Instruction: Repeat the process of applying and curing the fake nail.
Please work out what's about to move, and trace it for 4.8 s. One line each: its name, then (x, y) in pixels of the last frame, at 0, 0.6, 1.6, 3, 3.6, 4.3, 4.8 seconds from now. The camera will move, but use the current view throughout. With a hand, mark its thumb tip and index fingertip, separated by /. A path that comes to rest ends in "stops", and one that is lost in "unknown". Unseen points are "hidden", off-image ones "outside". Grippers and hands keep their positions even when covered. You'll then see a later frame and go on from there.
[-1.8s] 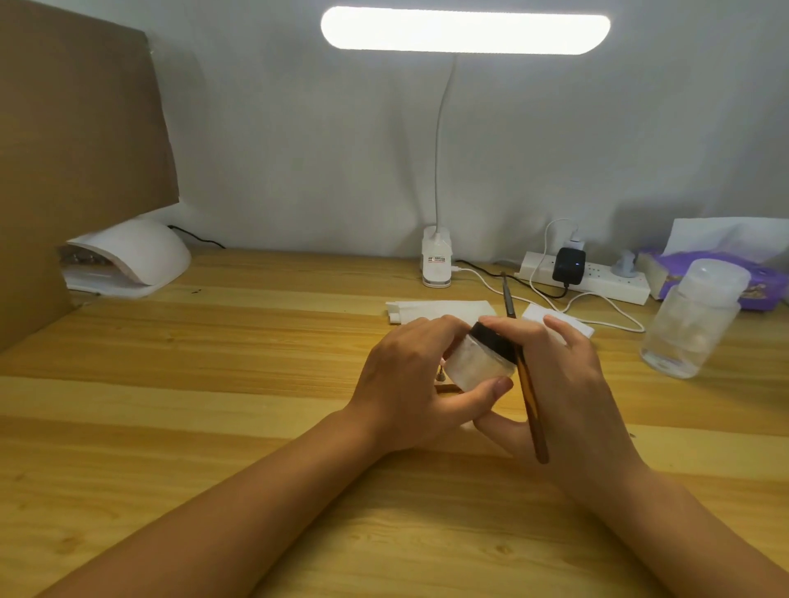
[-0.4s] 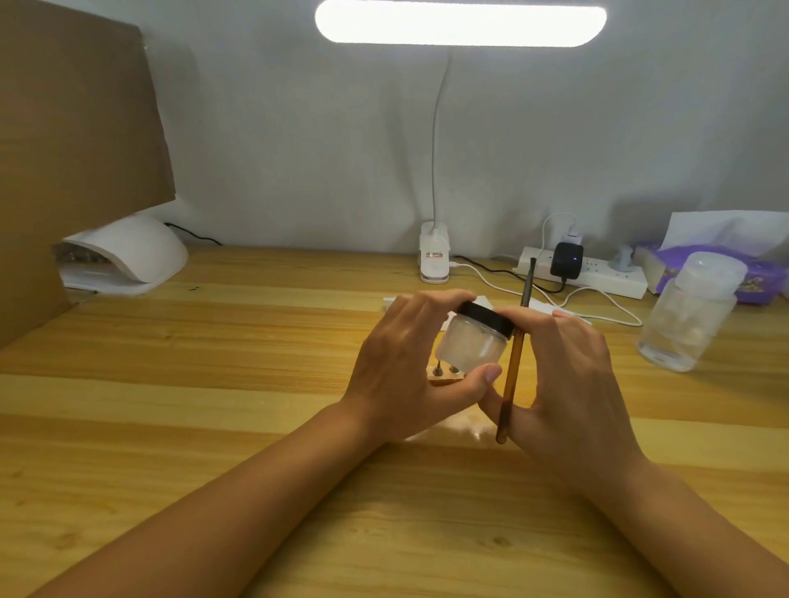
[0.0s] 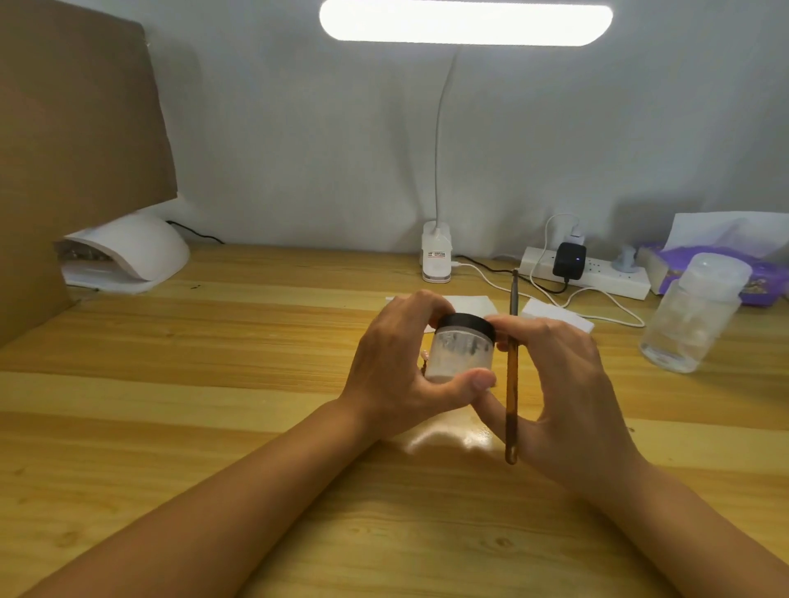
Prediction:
small clear jar with black lid: (461, 348) (463, 353) (467, 339) (388, 303) (389, 305) (398, 307) (402, 309)
brown nail brush: (512, 367) (507, 367) (511, 346) (540, 331) (527, 336) (513, 340) (515, 341)
left hand: (495, 358)/(454, 317) (499, 375)/(453, 329) (497, 360)/(461, 303) (409, 315)/(373, 278) (410, 313)/(373, 286) (419, 316)/(380, 288) (422, 318)/(387, 292)
right hand: (463, 387)/(484, 321) (470, 396)/(485, 326) (473, 385)/(494, 303) (536, 351)/(544, 329) (539, 365)/(517, 350) (520, 364)/(509, 329) (511, 365)/(503, 339)

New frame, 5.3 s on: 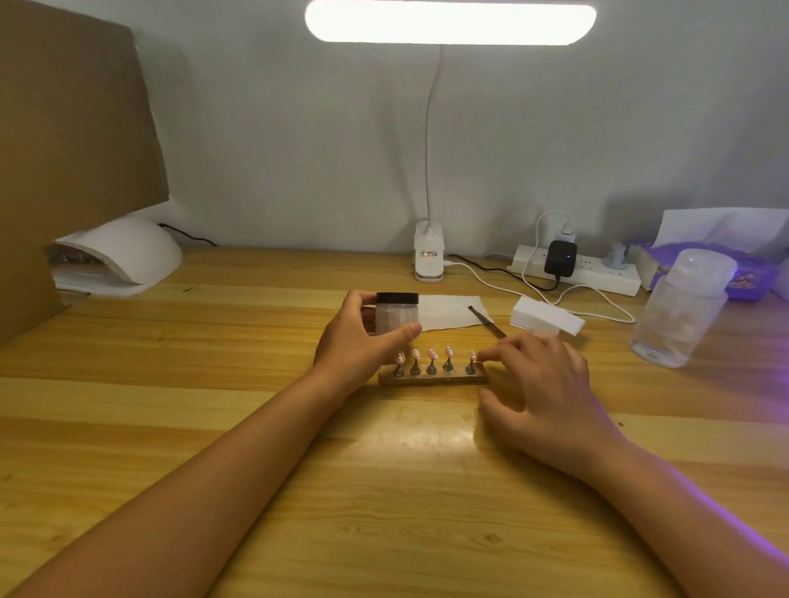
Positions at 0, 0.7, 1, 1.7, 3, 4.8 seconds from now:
wooden stand with five fake nails: (433, 374) (444, 382) (455, 381) (462, 381) (444, 378) hidden
right hand: (478, 391)/(471, 358) (483, 392)/(481, 373) (502, 377)/(491, 358) (510, 366)/(494, 347) (413, 435)/(480, 324) unknown

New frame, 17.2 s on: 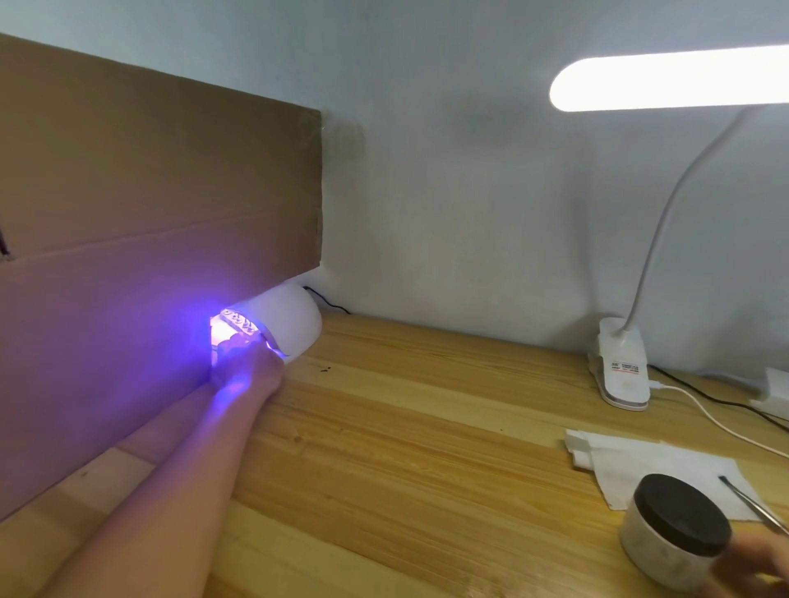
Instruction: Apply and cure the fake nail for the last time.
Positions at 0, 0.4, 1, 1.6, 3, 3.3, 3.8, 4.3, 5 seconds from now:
wooden stand with five fake nails: hidden hidden hidden (267, 427) outside outside outside outside outside

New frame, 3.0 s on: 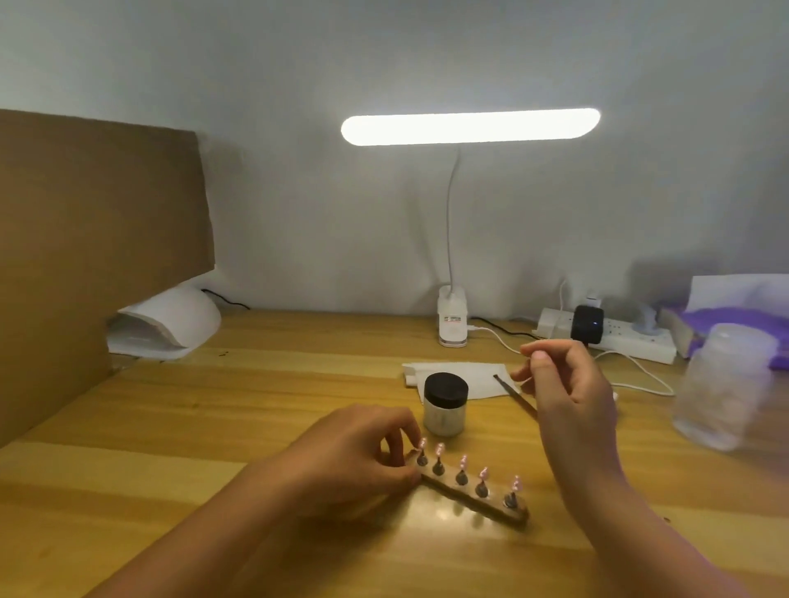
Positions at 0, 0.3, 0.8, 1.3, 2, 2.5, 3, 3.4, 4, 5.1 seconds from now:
wooden stand with five fake nails: (466, 487) (470, 481) (470, 481) (470, 481) (471, 474) (476, 480) (489, 492) (481, 475) (461, 451) (461, 458)
left hand: (431, 472)/(433, 440) (458, 471)/(459, 419) (465, 471)/(470, 416) (459, 469)/(461, 432) (449, 481)/(445, 405) (477, 524)/(475, 431) (503, 555)/(491, 432) (466, 514)/(467, 429) (432, 463)/(430, 407) (434, 463)/(439, 428)
right hand: (539, 352)/(523, 349) (495, 417)/(481, 391) (467, 446)/(448, 405) (458, 460)/(441, 413) (468, 489)/(503, 405) (505, 467)/(517, 472) (511, 451)/(485, 429) (509, 463)/(509, 435) (490, 464)/(512, 449) (490, 463)/(509, 462)

